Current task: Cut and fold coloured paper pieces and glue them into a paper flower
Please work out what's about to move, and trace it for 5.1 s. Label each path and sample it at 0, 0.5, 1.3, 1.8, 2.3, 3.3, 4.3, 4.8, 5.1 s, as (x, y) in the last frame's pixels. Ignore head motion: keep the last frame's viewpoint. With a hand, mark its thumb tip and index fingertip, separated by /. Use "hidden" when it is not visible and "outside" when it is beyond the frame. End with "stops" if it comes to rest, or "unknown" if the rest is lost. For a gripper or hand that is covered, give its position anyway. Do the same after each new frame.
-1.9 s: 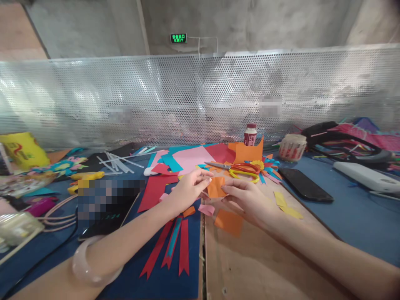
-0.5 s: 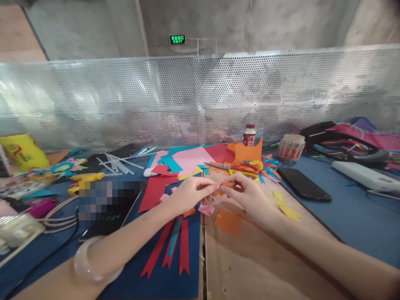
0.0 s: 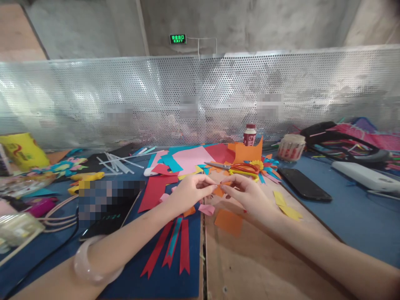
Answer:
left hand: (217, 186)/(217, 189) (216, 184)/(216, 183) (216, 180)/(219, 174) (217, 185)/(220, 182) (220, 189)/(221, 185) (216, 185)/(215, 183) (216, 185)/(216, 183) (215, 188)/(215, 189) (217, 187)/(216, 189)
right hand: (223, 186)/(221, 186) (222, 186)/(223, 190) (222, 188)/(219, 184) (222, 185)/(222, 182) (222, 187)/(221, 185) (219, 192)/(218, 199) (222, 186)/(225, 194) stops

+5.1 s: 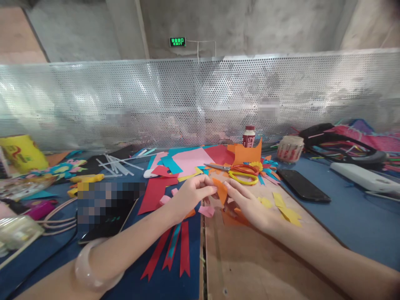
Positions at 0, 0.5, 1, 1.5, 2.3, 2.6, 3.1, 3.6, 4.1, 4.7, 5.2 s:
small orange paper piece: (221, 190) (219, 188) (220, 184) (220, 187) (219, 186) (219, 187) (215, 192) (217, 192) (215, 190) (215, 188) (212, 188)
left hand: (217, 188)/(216, 191) (217, 188)/(215, 192) (223, 194)/(221, 189) (221, 195)/(219, 193) (216, 190)/(216, 192) (214, 189)/(215, 192) (214, 192)/(215, 195) (215, 195)/(216, 197) (219, 194)/(216, 198) (216, 188)/(216, 191) (216, 188)/(215, 193)
right hand: (224, 184)/(225, 196) (222, 188)/(223, 200) (222, 186)/(225, 196) (223, 185)/(226, 192) (224, 192)/(226, 199) (224, 193)/(226, 197) (223, 195)/(217, 195) (220, 192)/(221, 195) (223, 189)/(223, 195) (226, 190)/(221, 185) (224, 198)/(217, 196)

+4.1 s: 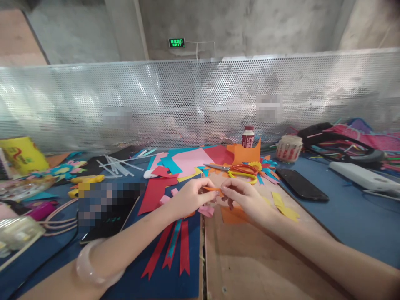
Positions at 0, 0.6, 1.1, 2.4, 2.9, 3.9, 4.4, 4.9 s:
left hand: (218, 194)/(215, 197) (215, 188)/(215, 191) (215, 188)/(215, 192) (215, 186)/(214, 188) (216, 187)/(213, 192) (216, 189)/(215, 195) (217, 193)/(217, 198) (217, 190)/(217, 200)
right hand: (222, 188)/(222, 195) (225, 189)/(220, 185) (224, 197)/(217, 196) (224, 187)/(221, 184) (222, 196)/(216, 188) (222, 190)/(219, 195) (225, 187)/(222, 191) (222, 188)/(225, 194)

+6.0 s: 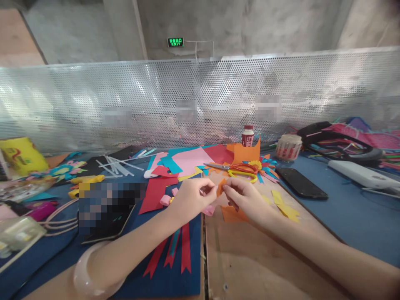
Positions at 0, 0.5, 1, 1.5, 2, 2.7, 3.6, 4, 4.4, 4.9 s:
small orange paper piece: (221, 187) (217, 188) (201, 179) (192, 188) (191, 190) (195, 183) (203, 176) stops
left hand: (215, 189)/(216, 195) (214, 187)/(216, 188) (199, 179)/(201, 177) (191, 185)/(194, 186) (191, 188)/(194, 189) (195, 179)/(196, 182) (200, 177)/(204, 172) (201, 177)/(203, 176) (203, 181)/(203, 181) (200, 176)/(200, 180)
right hand: (223, 186)/(228, 196) (222, 186)/(226, 197) (208, 180)/(207, 189) (198, 185)/(196, 189) (197, 188)/(197, 189) (202, 179)/(201, 182) (208, 179)/(204, 179) (208, 177)/(206, 175) (204, 183)/(202, 179) (209, 174)/(204, 179)

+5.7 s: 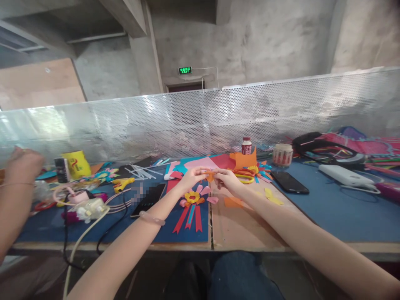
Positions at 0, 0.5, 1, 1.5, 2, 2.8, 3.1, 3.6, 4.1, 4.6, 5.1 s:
yellow-handled scissors: (241, 175) (241, 175) (241, 175) (241, 175) (241, 175) (241, 175) (241, 175) (241, 175) (241, 175) (241, 175) (230, 174)
right hand: (213, 175)/(210, 174) (213, 176)/(210, 173) (215, 173)/(213, 170) (214, 173)/(211, 168) (214, 176)/(211, 170) (212, 176)/(210, 170) (214, 175)/(211, 168) (213, 175)/(210, 169) (216, 177)/(212, 174) (213, 175)/(212, 171) (224, 168)/(223, 164)

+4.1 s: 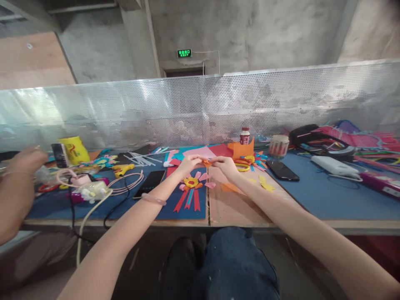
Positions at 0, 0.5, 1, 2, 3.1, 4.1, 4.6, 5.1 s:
small orange paper piece: (207, 163) (207, 164) (206, 162) (199, 154) (219, 134) (214, 132) stops
yellow-handled scissors: (241, 165) (241, 165) (227, 162) (237, 149) (246, 145) (225, 159) stops
left hand: (204, 160)/(207, 160) (206, 162)/(206, 159) (208, 166)/(210, 163) (201, 157)/(202, 152) (219, 135)/(217, 135) (213, 133)/(212, 131) stops
right hand: (214, 164)/(210, 161) (211, 162)/(210, 159) (222, 156)/(221, 152) (236, 149)/(234, 150) (234, 148)/(235, 151) (216, 162)/(214, 159) stops

